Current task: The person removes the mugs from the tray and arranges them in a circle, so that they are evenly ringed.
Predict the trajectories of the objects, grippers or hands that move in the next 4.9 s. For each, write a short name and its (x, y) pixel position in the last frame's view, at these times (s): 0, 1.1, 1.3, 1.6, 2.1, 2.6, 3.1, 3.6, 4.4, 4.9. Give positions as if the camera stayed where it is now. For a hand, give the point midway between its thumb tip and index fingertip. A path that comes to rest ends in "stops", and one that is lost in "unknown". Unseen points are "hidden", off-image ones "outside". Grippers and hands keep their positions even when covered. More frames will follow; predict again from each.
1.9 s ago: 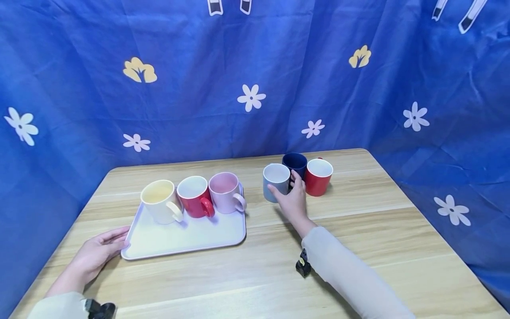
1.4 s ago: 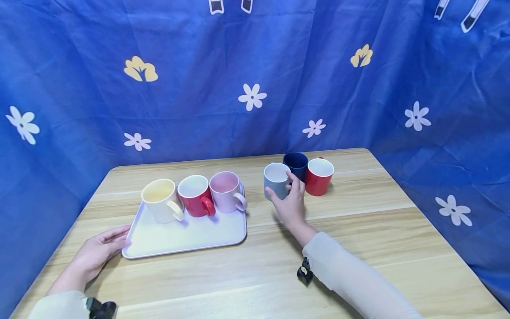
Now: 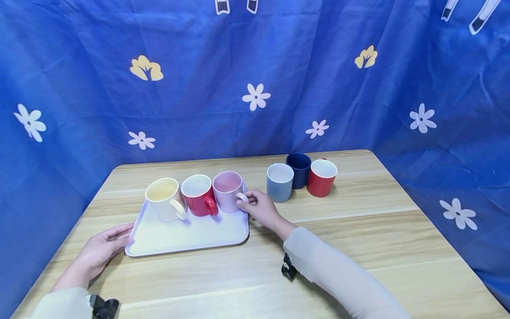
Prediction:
pink mug: (229, 191) (232, 190) (232, 188) (234, 190) (242, 196) (260, 201) (280, 208) (300, 208) (324, 204) (329, 201)
right hand: (225, 201) (227, 199) (228, 198) (231, 200) (243, 205) (265, 209) (288, 213) (310, 213) (334, 208) (341, 206)

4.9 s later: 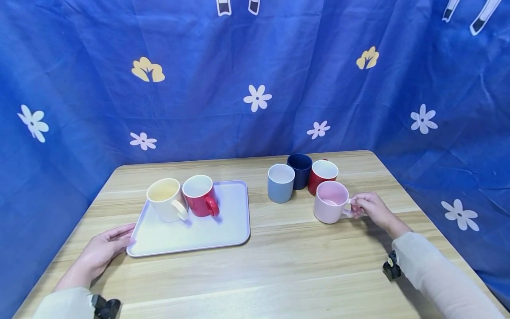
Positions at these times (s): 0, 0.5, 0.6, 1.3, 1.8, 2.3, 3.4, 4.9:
right hand: (343, 207) (343, 206) (344, 206) (344, 204) (341, 202) (344, 194) (314, 160) (229, 199)

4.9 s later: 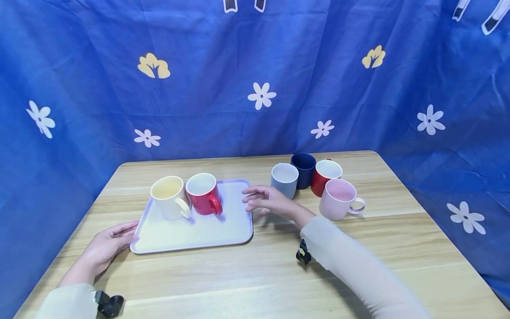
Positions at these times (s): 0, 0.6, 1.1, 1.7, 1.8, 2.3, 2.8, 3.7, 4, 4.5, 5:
red mug with white interior: (203, 194) (203, 194) (202, 193) (202, 193) (202, 193) (206, 191) (220, 192) (258, 207) (270, 211) (292, 216) (308, 217)
right hand: (232, 198) (211, 201) (199, 205) (197, 206) (197, 205) (203, 203) (220, 206) (264, 219) (278, 223) (302, 230) (316, 232)

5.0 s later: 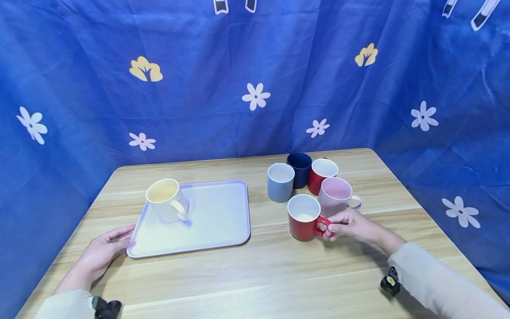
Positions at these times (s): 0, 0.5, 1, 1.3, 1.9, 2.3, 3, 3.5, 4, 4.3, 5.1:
red mug with white interior: (304, 217) (313, 215) stops
right hand: (313, 231) (320, 229) (324, 228) (325, 229) (327, 228) (328, 227) (338, 202) (309, 187) (266, 189) (240, 197) (197, 211)

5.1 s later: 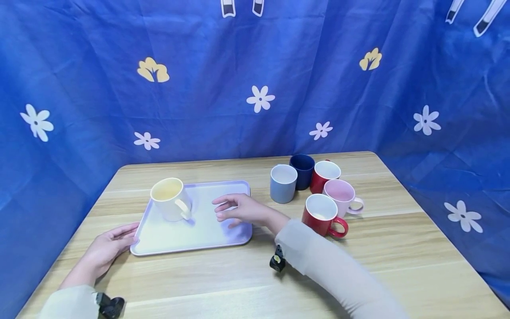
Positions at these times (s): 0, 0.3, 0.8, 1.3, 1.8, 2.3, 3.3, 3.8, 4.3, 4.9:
pale yellow mug: (170, 199) (170, 199) (170, 199) (170, 199) (169, 199) (170, 199) (176, 192) (199, 192) (223, 193) (249, 197)
right hand: (201, 210) (189, 208) (176, 208) (167, 210) (165, 211) (164, 212) (172, 207) (195, 208) (219, 210) (244, 215)

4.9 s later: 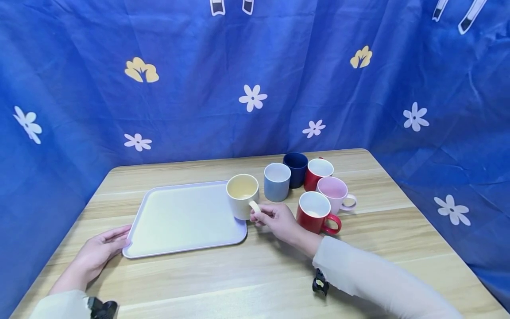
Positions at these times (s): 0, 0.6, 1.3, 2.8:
pale yellow mug: (243, 197) (263, 202) (277, 205) hidden
right hand: (238, 214) (256, 221) (267, 224) unknown

